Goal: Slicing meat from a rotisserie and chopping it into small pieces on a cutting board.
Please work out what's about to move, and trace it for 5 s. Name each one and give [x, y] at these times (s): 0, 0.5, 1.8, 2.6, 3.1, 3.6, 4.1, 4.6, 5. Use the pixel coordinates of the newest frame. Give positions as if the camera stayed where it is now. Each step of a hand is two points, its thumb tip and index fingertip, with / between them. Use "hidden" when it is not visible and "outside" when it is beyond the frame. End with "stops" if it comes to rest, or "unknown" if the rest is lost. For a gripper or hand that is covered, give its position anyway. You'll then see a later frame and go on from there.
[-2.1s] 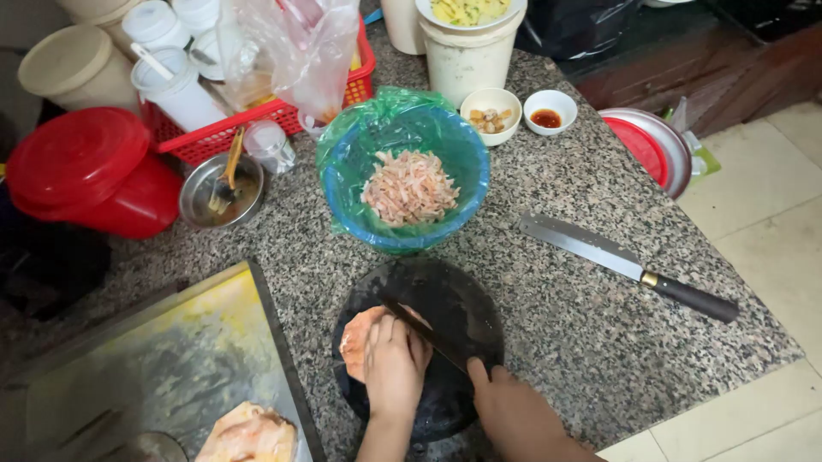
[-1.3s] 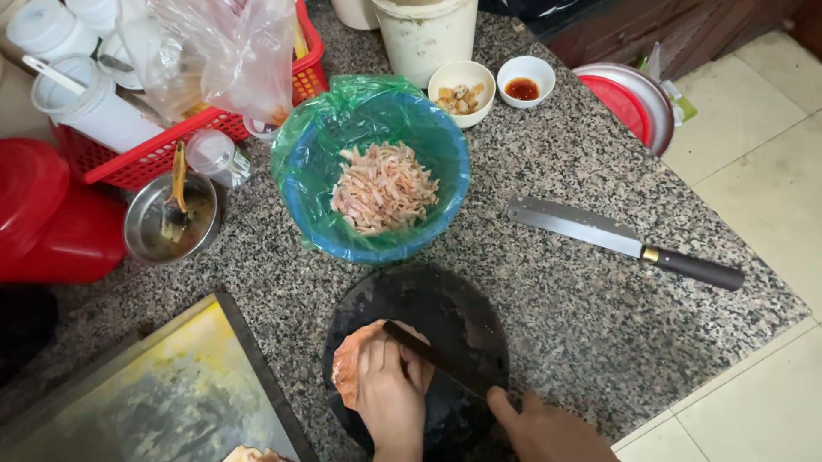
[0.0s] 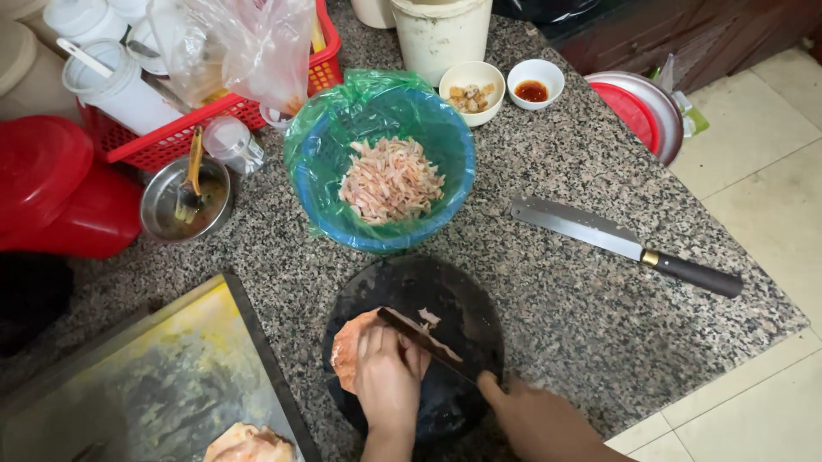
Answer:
dark cleaver with wooden handle: [430, 345] [425, 343] [429, 344] [421, 341] [377, 313] [421, 342] [417, 344] [374, 313] [413, 336]
right hand: [508, 426]/[484, 386] [502, 421]/[482, 382] [509, 421]/[481, 382] [497, 405]/[483, 384] [429, 356]/[428, 349] [495, 409]/[479, 390] [499, 407]/[477, 385] [431, 355]/[429, 349] [483, 395]/[466, 372]

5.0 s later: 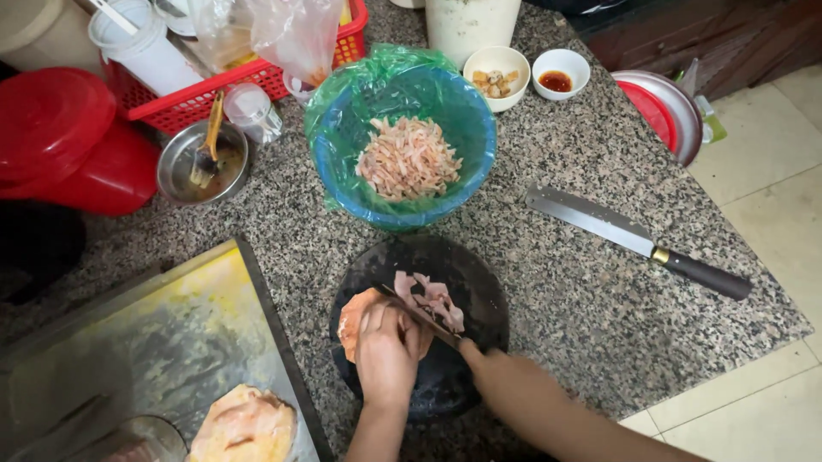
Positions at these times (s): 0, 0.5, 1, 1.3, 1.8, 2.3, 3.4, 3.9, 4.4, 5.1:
dark cleaver with wooden handle: [421, 314] [435, 329] [402, 304] [420, 315] [434, 329] [399, 304] [374, 289] [425, 322] [430, 331] [427, 331]
right hand: [487, 376]/[471, 353] [510, 416]/[491, 377] [464, 360]/[440, 319] [487, 388]/[473, 366] [507, 399]/[492, 370] [466, 365]/[446, 336] [425, 339]/[425, 331] [491, 387]/[477, 356] [513, 411]/[491, 382] [506, 399]/[485, 371]

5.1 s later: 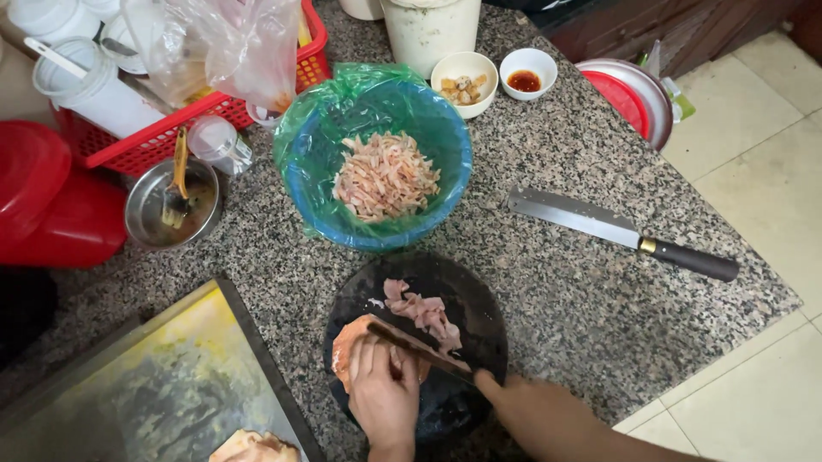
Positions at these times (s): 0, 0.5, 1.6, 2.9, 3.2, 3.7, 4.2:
dark cleaver with wooden handle: [424, 353] [416, 350] [401, 337] [425, 355] [355, 323] [360, 326] [378, 334]
right hand: [511, 414]/[487, 387] [500, 417]/[478, 383] [476, 393]/[456, 367] [501, 419]/[484, 385] [420, 362]/[414, 351] [422, 367]/[419, 352] [449, 380]/[425, 351]

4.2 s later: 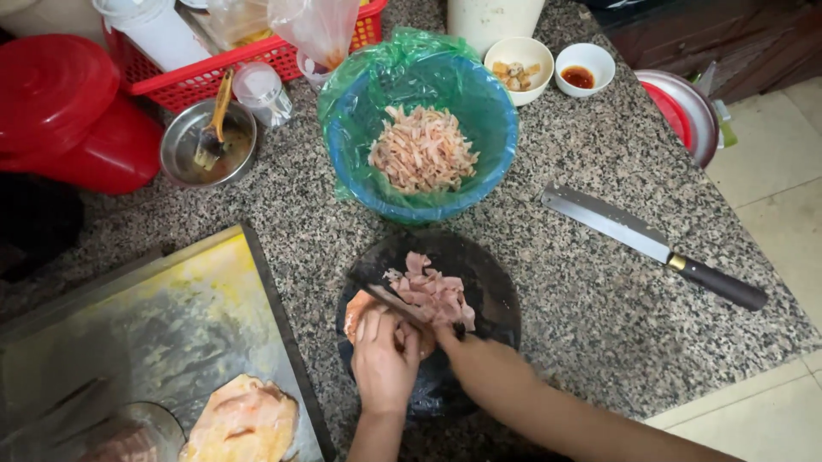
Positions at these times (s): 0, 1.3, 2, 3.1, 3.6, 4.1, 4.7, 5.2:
dark cleaver with wooden handle: [396, 304] [375, 294] [394, 305] [470, 353] [467, 359] [504, 280] [490, 291] [490, 330]
slab of pink meat with orange skin: [369, 321] [370, 326] [369, 323] [419, 336] stops
bunch of thin pink meat slices: [433, 293] [433, 293] [433, 293] [449, 298] [444, 300] [436, 299] [449, 311] [449, 322]
left hand: [408, 331]/[402, 329] [405, 333]/[396, 344] [406, 336]/[402, 334] [430, 320]/[458, 306] [421, 319]/[436, 290] [445, 311]/[384, 263] [461, 352]/[408, 277] [424, 321]/[415, 285]
right hand: [460, 360]/[439, 328] [434, 340]/[429, 327] [455, 360]/[441, 341] [514, 400]/[521, 385] [506, 396]/[504, 372] [560, 320]/[540, 320] [555, 300]/[536, 307] [541, 366]/[532, 375]

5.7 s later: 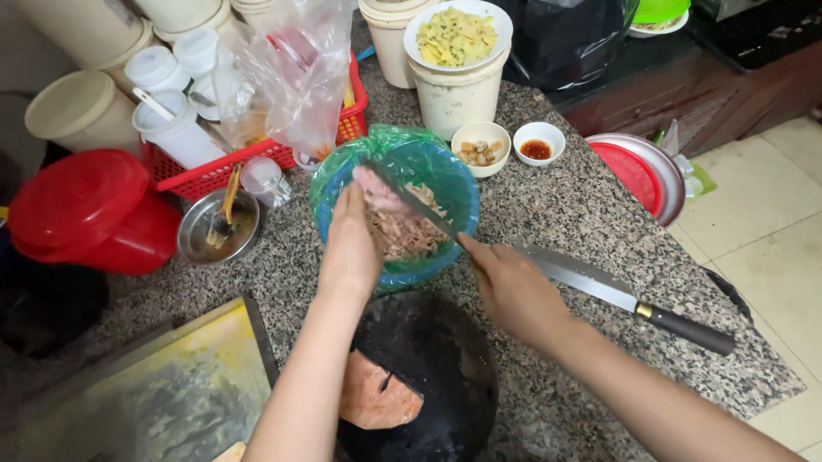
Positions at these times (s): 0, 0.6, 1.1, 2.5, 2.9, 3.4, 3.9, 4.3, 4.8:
dark cleaver with wooden handle: [414, 203] [452, 327] [437, 364] [423, 400] [389, 370] [460, 363] [453, 362] [440, 369] [408, 346]
slab of pink meat with orange skin: [378, 394] [368, 400] [373, 395] [398, 382] [387, 386] [347, 390] [356, 390] stops
bunch of thin pink meat slices: [381, 193] [391, 227] stops
smaller piece of meat with orange skin: hidden hidden hidden hidden hidden [403, 352] [421, 373] stops
left hand: [352, 246]/[354, 178] [375, 427]/[368, 407] [401, 414]/[392, 393] [402, 407]/[396, 398] [416, 420]/[401, 389] [409, 386]/[393, 367] [406, 410]/[421, 374] [426, 375]/[417, 378] [426, 378]/[422, 375]
right hand: [476, 271]/[461, 235] [500, 396]/[494, 379] [481, 424]/[471, 399] outside/[474, 453] [437, 414]/[437, 411] [501, 426]/[510, 425] [493, 422]/[494, 410] [511, 443]/[484, 402] [472, 405]/[458, 388]

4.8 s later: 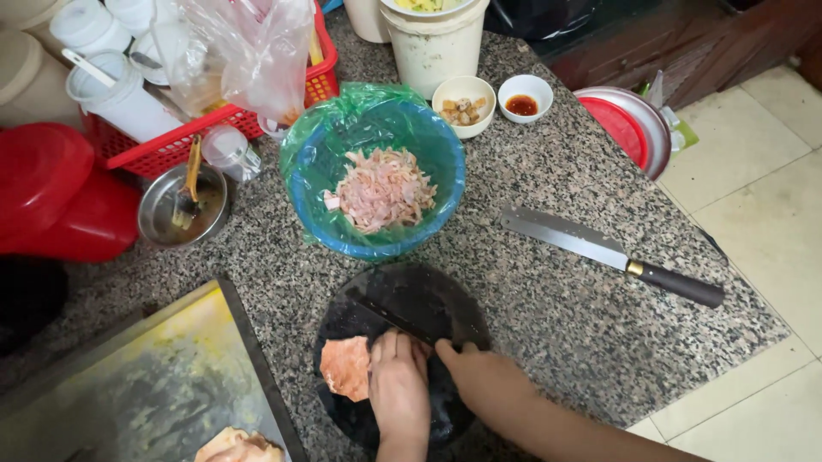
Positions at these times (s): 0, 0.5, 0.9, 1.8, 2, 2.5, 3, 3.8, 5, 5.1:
dark cleaver with wooden handle: [396, 318] [397, 321] [423, 341] [427, 354] [390, 325] [390, 327] [395, 333] [386, 331] [432, 318] [434, 332]
small bunch of pink meat strips: hidden hidden [401, 335] [401, 335] [401, 335] [401, 335] [401, 335] [401, 335] [428, 308] [429, 308]
left hand: [416, 349]/[412, 346] [416, 350]/[411, 347] [414, 350]/[408, 339] [411, 353]/[405, 350] [411, 353]/[407, 355] [415, 356]/[409, 351] [409, 356]/[406, 354] [409, 358]/[409, 356] [411, 364]/[421, 339] [415, 366]/[418, 345]
right hand: [465, 373]/[450, 357] [464, 379]/[448, 357] [489, 408]/[470, 376] [498, 416]/[475, 380] [462, 377]/[446, 357] [462, 378]/[445, 357] [469, 383]/[450, 360] [457, 374]/[442, 358] [475, 371]/[472, 360] [475, 379]/[477, 367]

